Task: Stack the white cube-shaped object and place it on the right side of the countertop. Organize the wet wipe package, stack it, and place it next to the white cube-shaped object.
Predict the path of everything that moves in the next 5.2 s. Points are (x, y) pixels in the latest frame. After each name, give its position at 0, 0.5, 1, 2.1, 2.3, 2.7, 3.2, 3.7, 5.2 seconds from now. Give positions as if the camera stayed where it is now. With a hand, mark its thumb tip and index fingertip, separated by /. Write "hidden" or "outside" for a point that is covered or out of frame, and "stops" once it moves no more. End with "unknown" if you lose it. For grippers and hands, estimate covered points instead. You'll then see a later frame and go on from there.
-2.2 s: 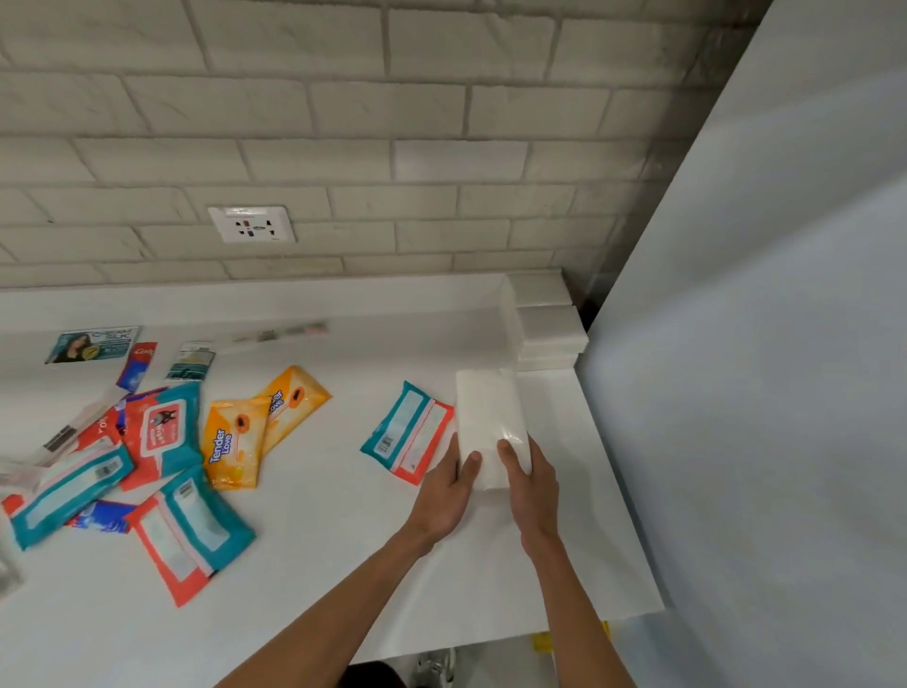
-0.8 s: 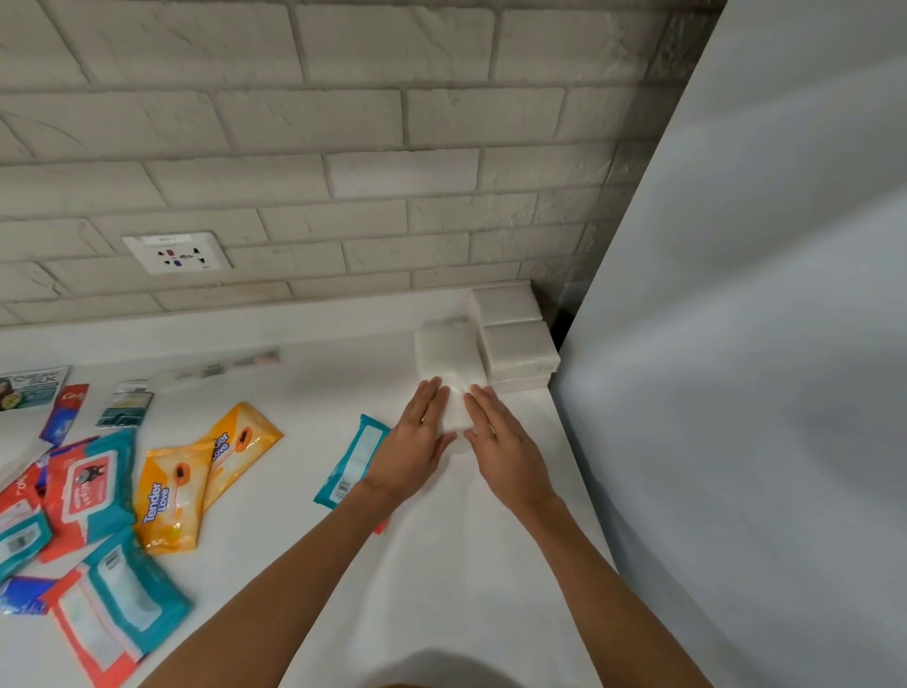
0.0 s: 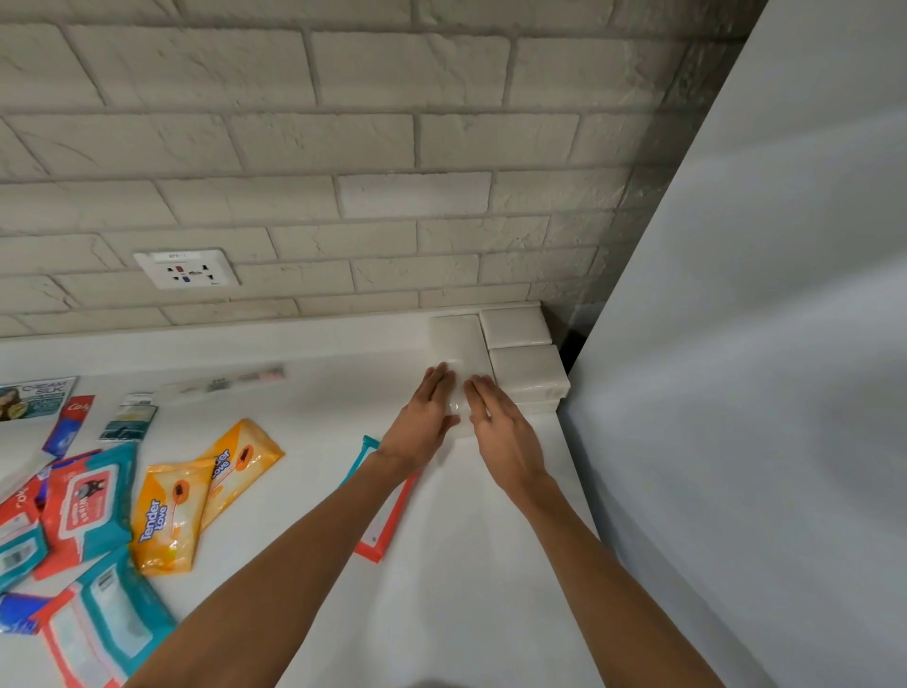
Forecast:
teal and red wet wipe pack: (380, 504) (380, 504) (380, 504) (380, 504) (380, 504) (358, 502) (302, 547) (223, 560) (339, 494)
left hand: (456, 418)/(449, 373) (467, 422)/(433, 361) (461, 423)/(423, 361) (396, 421)/(380, 389) (353, 451)/(345, 426) (305, 514)/(299, 488) (269, 570)/(280, 557) (203, 553)/(240, 576) (329, 540)/(317, 507)
right hand: (487, 430)/(478, 388) (467, 418)/(499, 362) (534, 351)/(559, 339) (507, 344)/(516, 330) (435, 389)/(441, 368) (365, 470)/(387, 439) (308, 530)/(360, 496) (226, 562)/(248, 545) (365, 503)/(365, 492)

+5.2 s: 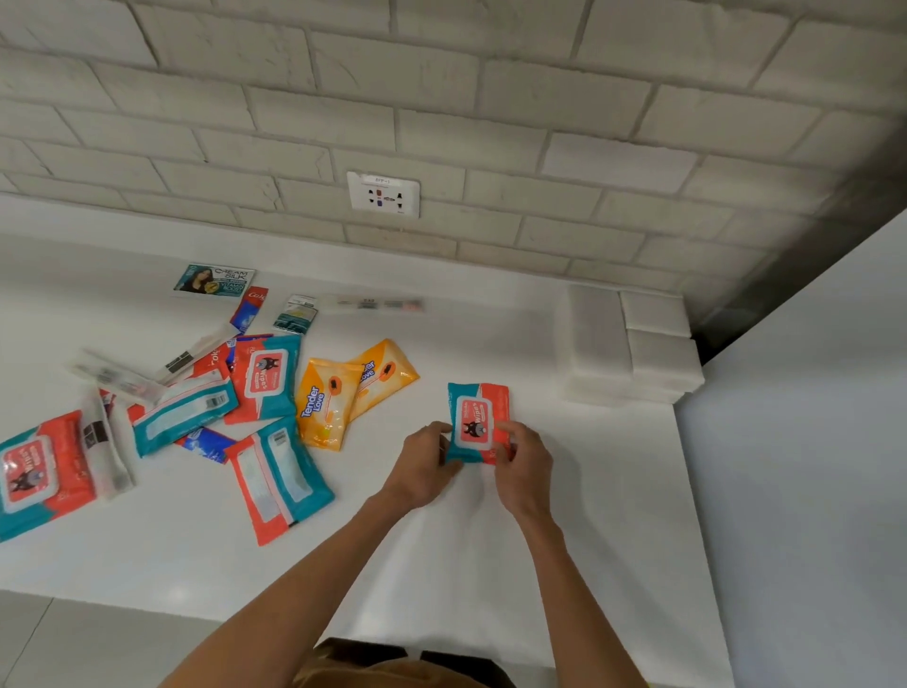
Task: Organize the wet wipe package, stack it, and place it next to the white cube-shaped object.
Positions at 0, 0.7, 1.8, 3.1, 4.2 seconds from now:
teal and red wet wipe pack: (478, 423) (490, 407) (488, 388) (501, 358) (509, 334)
left hand: (463, 458)/(453, 429) (474, 445)/(477, 411) (485, 402)/(467, 399) (487, 375)/(479, 378) (496, 376)/(495, 342)
right hand: (496, 436)/(496, 428) (485, 462)/(492, 422) (512, 402)/(511, 399) (514, 384)/(516, 391) (492, 385)/(516, 344)

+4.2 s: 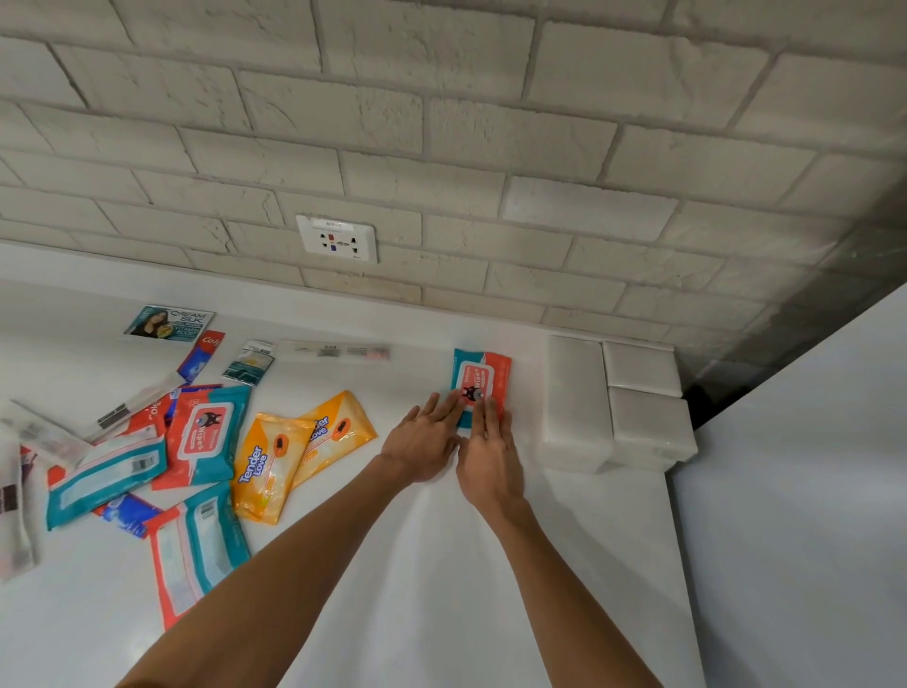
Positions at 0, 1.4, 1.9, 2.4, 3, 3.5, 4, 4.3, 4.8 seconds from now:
teal and red wet wipe pack: (197, 550) (197, 550) (197, 550) (200, 548) (161, 569) (99, 597) (220, 561) (330, 516) (447, 436)
left hand: (461, 437)/(462, 397) (473, 433)/(472, 391) (351, 459)/(349, 429) (190, 594)/(189, 551) (114, 593)/(132, 576) (65, 591)/(107, 584) (178, 531)/(204, 543) (284, 481)/(310, 501) (407, 443)/(414, 433)
right hand: (456, 447)/(483, 401) (474, 428)/(499, 386) (401, 461)/(411, 434) (225, 557)/(259, 533) (128, 590)/(160, 574) outside/(58, 622) (213, 561)/(227, 552) (334, 513)/(336, 518) (462, 432)/(473, 431)

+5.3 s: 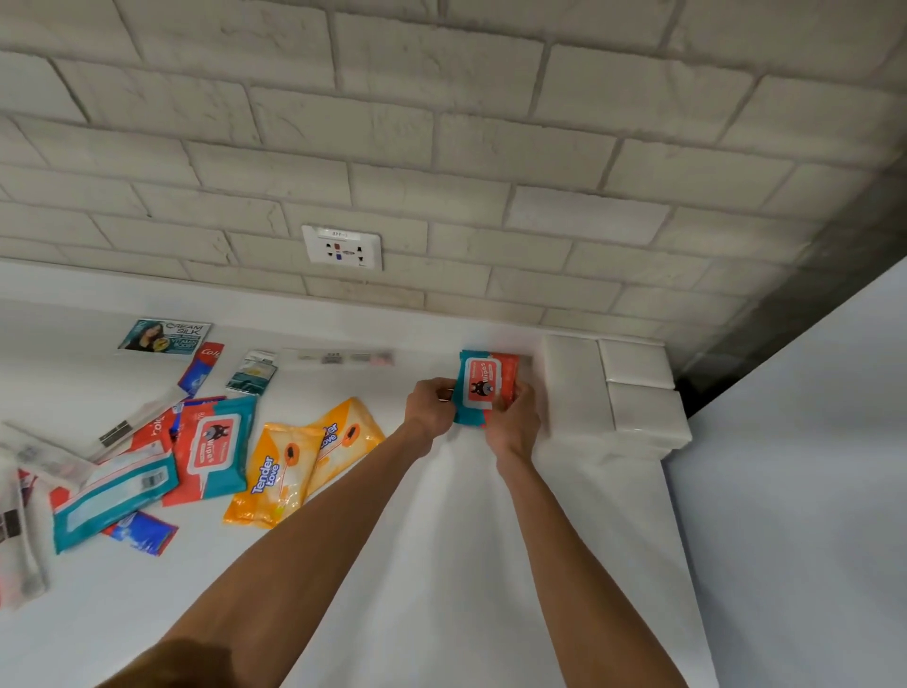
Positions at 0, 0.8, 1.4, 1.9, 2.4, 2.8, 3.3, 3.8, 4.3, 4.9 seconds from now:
teal and red wet wipe pack: (211, 448) (211, 448) (211, 448) (211, 448) (211, 448) (212, 443) (221, 443) (206, 445) (187, 471) (218, 470)
left hand: (445, 411)/(457, 387) (465, 413)/(477, 374) (471, 416)/(477, 374) (456, 413)/(461, 373) (299, 424)/(301, 403) (191, 457)/(189, 438) (172, 466)/(170, 443) (161, 467)/(166, 452) (147, 442)/(169, 428) (165, 453)/(180, 457)
right hand: (496, 392)/(507, 381) (479, 413)/(492, 376) (477, 409)/(492, 369) (478, 409)/(495, 366) (361, 421)/(369, 400) (231, 462)/(248, 444) (192, 454)/(243, 447) (171, 451)/(207, 448) (137, 438)/(188, 410) (204, 431)/(233, 435)

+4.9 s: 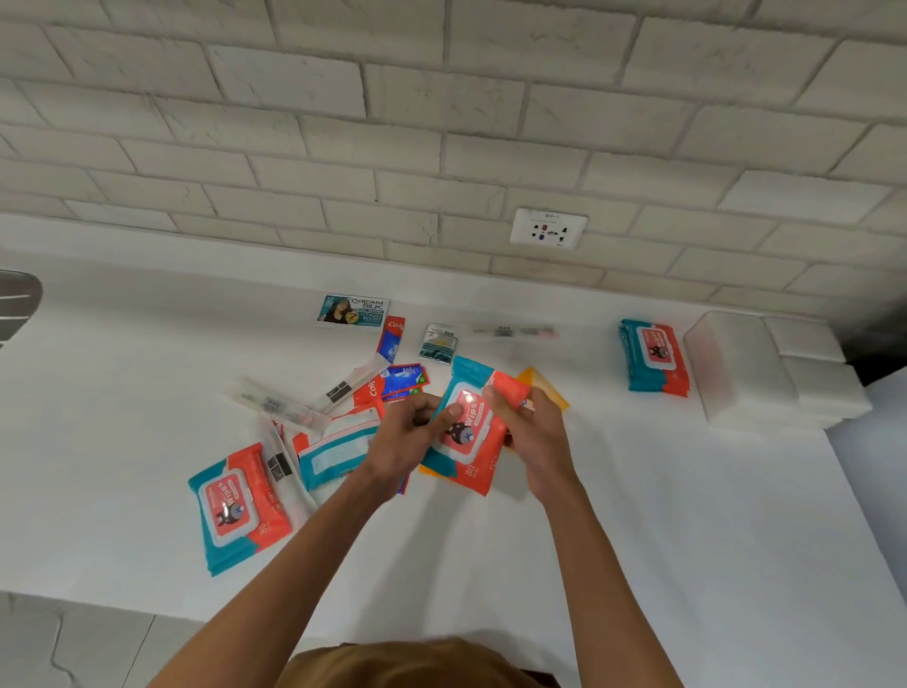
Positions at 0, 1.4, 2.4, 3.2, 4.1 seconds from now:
teal and red wet wipe pack: (471, 423) (667, 381) (672, 342) stops
left hand: (458, 405)/(455, 410) (656, 383)/(646, 378) (658, 342)/(647, 343) (651, 357)/(647, 338) (661, 361)/(653, 348)
right hand: (488, 386)/(499, 392) (692, 390)/(699, 378) (692, 336)/(689, 326) (686, 342)/(677, 327) (656, 376)/(676, 336)

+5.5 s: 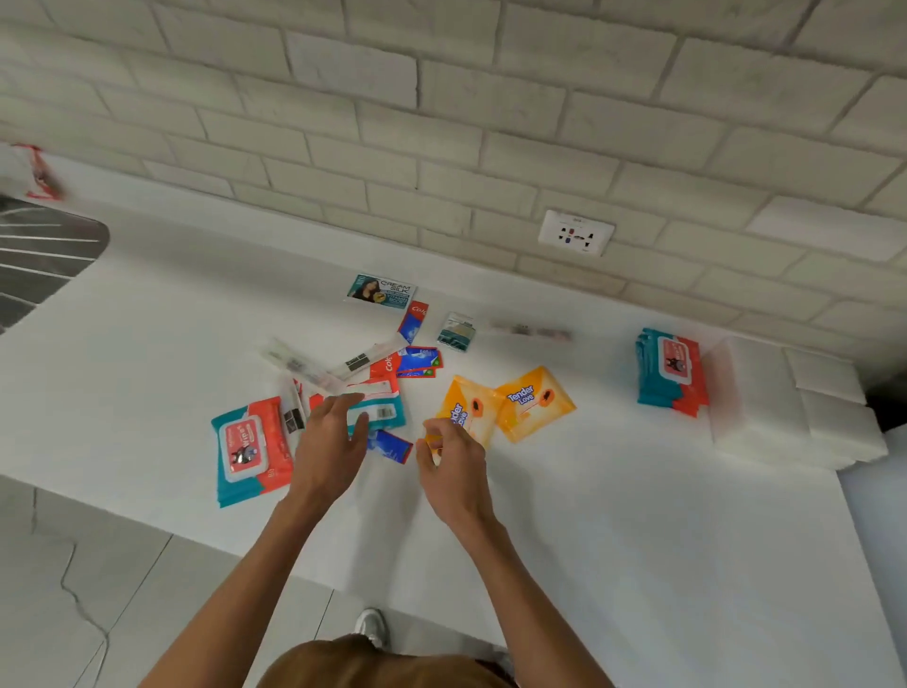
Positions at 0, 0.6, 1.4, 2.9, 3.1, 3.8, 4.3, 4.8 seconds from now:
teal and red wet wipe pack: hidden (238, 448) (247, 465) (678, 449) (692, 425) (686, 362) (685, 354) (687, 354)
left hand: (368, 418)/(361, 397) (216, 469)/(196, 462) (226, 463)/(238, 467) (661, 398)/(659, 413) (677, 402)/(666, 411) (671, 370)/(658, 369) (681, 362)/(665, 358) (672, 369)/(671, 348)
right hand: (418, 440)/(426, 422) (250, 462)/(266, 442) (253, 446)/(276, 440) (698, 436)/(692, 438) (709, 415)/(709, 418) (696, 360)/(714, 357) (695, 350)/(703, 342) (693, 356)/(699, 334)

